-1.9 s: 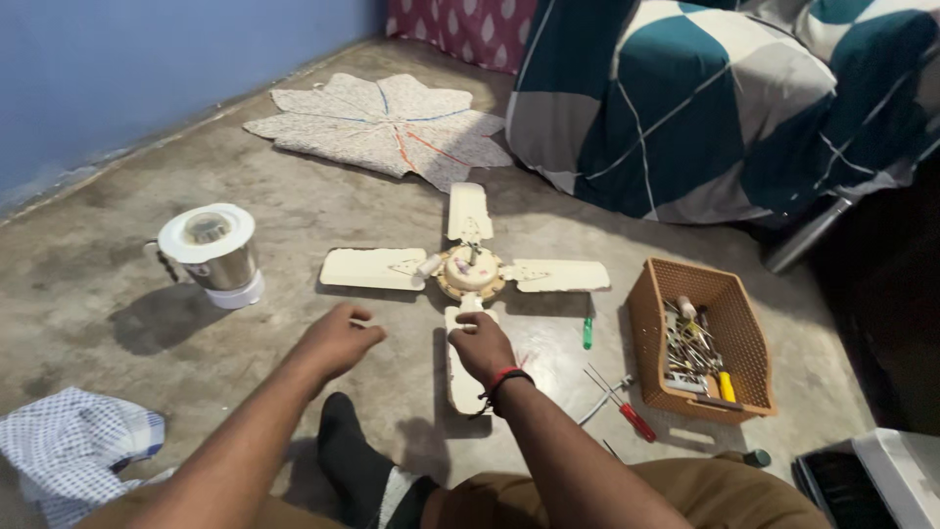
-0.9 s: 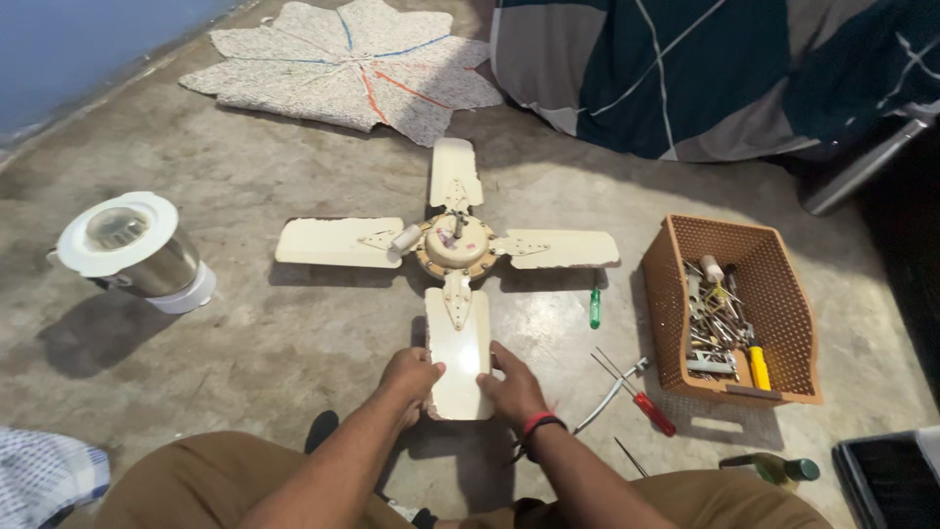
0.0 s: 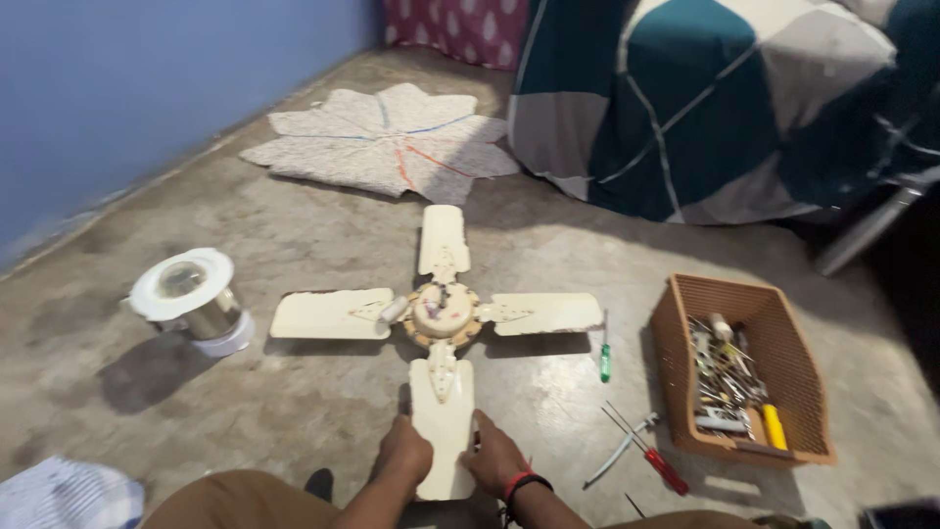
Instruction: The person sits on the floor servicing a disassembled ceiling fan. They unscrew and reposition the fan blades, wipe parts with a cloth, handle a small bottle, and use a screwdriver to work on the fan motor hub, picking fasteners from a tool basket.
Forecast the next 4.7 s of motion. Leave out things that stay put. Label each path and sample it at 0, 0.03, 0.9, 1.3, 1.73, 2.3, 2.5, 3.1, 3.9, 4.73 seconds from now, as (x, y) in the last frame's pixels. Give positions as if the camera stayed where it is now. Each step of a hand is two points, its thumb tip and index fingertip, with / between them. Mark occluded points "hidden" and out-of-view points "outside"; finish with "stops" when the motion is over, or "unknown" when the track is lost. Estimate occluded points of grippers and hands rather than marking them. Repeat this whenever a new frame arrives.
screwdriver with a thick dark handle: hidden hidden hidden hidden hidden (690, 401) (609, 400) (504, 423) (508, 431) (531, 438)
left hand: (421, 435)/(410, 421) (422, 435)/(408, 418) (619, 412)/(608, 371) (667, 426)/(648, 392) (682, 435)/(665, 404) (639, 364)/(642, 362) (599, 331)/(609, 320) (457, 349)/(463, 335) (449, 345)/(459, 348) (535, 464)/(528, 416)
right hand: (463, 455)/(470, 409) (464, 456)/(472, 409) (655, 375)/(681, 357) (691, 379)/(693, 375) (673, 400)/(693, 391) (696, 405)/(691, 402) (618, 415)/(606, 394) (502, 449)/(497, 424) (505, 445)/(510, 441) (549, 444)/(554, 422)

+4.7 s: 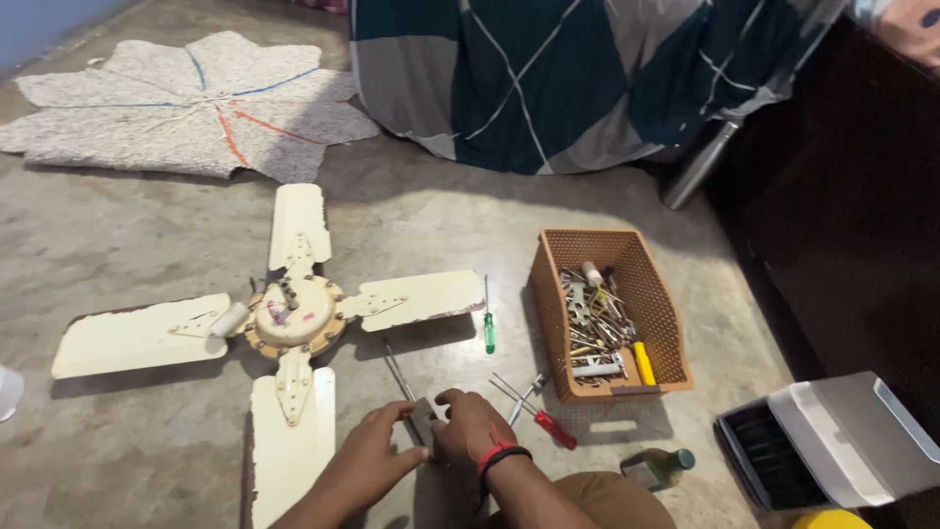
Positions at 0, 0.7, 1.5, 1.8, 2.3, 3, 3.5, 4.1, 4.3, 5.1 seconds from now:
cream four-blade ceiling fan: (294, 313) (292, 311) (297, 313) (289, 314) (268, 313) (265, 309) (262, 314) (267, 312) (264, 310) (279, 319)
screwdriver with a thick dark handle: (423, 420) (416, 413) (435, 425) (435, 425) (433, 418) (415, 425) (389, 382) stops
left hand: (424, 453)/(412, 402) (343, 446)/(259, 392) (252, 469)/(223, 365) (251, 474)/(217, 370) (262, 476)/(208, 375) (292, 482)/(233, 389) (294, 437)/(242, 365) (291, 441)/(262, 412) (274, 415)/(246, 378) (240, 359)/(204, 328)
right hand: (437, 425)/(443, 399) (418, 440)/(419, 388) (473, 362)/(476, 354) (467, 361)/(466, 348) (421, 407)/(455, 400) (415, 453)/(433, 414) (342, 387)/(356, 349) (336, 440)/(354, 387) (335, 436)/(348, 380) (343, 412)/(352, 364)

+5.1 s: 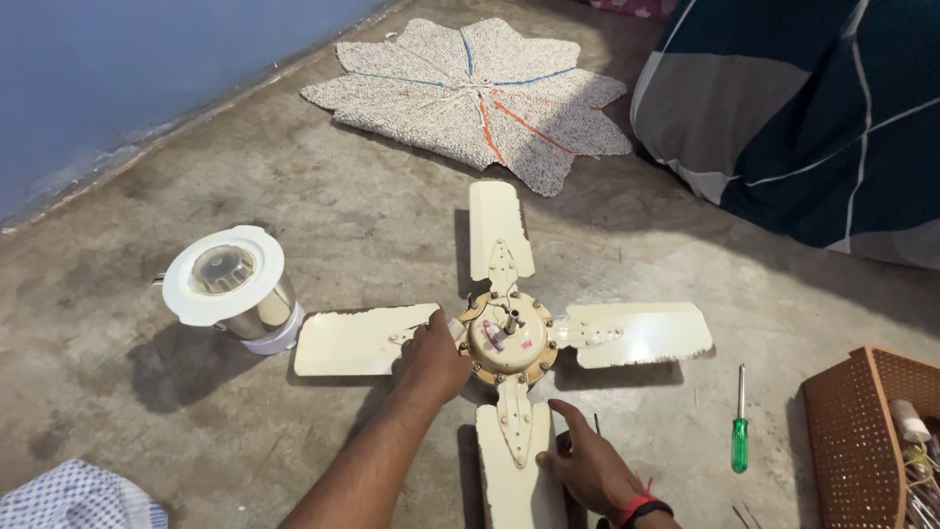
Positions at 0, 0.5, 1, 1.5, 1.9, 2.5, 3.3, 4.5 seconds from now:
left hand: (464, 362)/(437, 317) (459, 334)/(464, 306) (480, 322)/(480, 314) (465, 321)/(477, 298) (500, 306)/(508, 304) (505, 303)/(505, 306) (486, 315)/(482, 306) (495, 303)/(499, 306)
right hand: (542, 457)/(555, 403) (566, 426)/(586, 388) (569, 415)/(585, 376) (509, 292)/(509, 286) (511, 299)/(510, 292) (515, 292)/(518, 285) (500, 305)/(500, 300) (504, 306)/(504, 298)

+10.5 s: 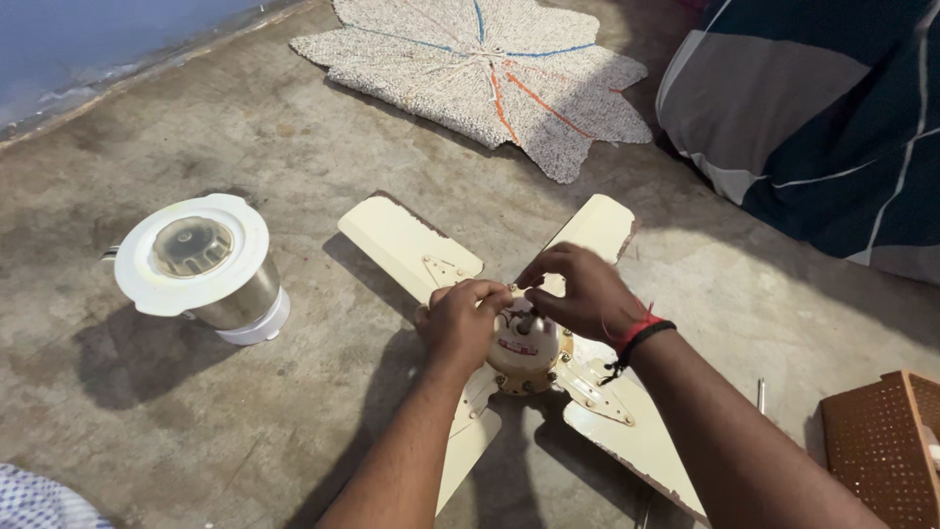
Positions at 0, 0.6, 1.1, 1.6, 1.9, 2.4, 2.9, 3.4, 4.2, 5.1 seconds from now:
cream four-blade ceiling fan: (524, 345) (523, 345) (523, 336) (515, 334) (514, 327) (514, 329) (513, 327) (516, 329) (525, 339) (513, 349)
left hand: (505, 299)/(505, 300) (501, 293)/(494, 291) (488, 299)/(487, 292) (424, 265)/(415, 252) (448, 337)/(418, 302) (468, 351)/(424, 309) (463, 413)/(411, 338) (443, 464)/(405, 355) (482, 358)/(473, 317) (496, 317)/(497, 314)
right hand: (534, 301)/(531, 293) (531, 292)/(524, 286) (558, 315)/(549, 309) (553, 336)/(553, 322) (593, 397)/(604, 368) (590, 417)/(606, 383) (554, 434)/(597, 367) (575, 459)/(596, 386) (589, 382)/(594, 350) (530, 332)/(521, 326)

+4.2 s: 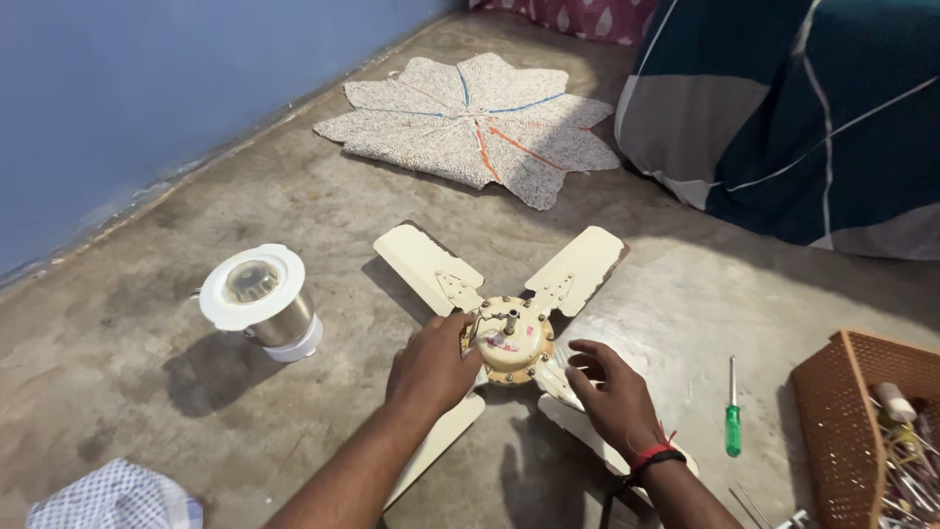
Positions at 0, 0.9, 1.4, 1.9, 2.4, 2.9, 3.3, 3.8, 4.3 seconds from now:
left hand: (475, 353)/(467, 323) (488, 323)/(490, 322) (489, 362)/(481, 360) (512, 358)/(502, 332) (519, 364)/(498, 341) (529, 482)/(492, 377) (467, 452)/(434, 362) (514, 419)/(489, 407) (466, 439)/(446, 402)
right hand: (571, 370)/(574, 344) (519, 335)/(513, 333) (520, 351)/(517, 329) (523, 359)/(525, 329) (528, 368)/(522, 346) (564, 399)/(573, 364) (552, 421)/(579, 367) (543, 421)/(545, 412) (487, 448)/(492, 453)

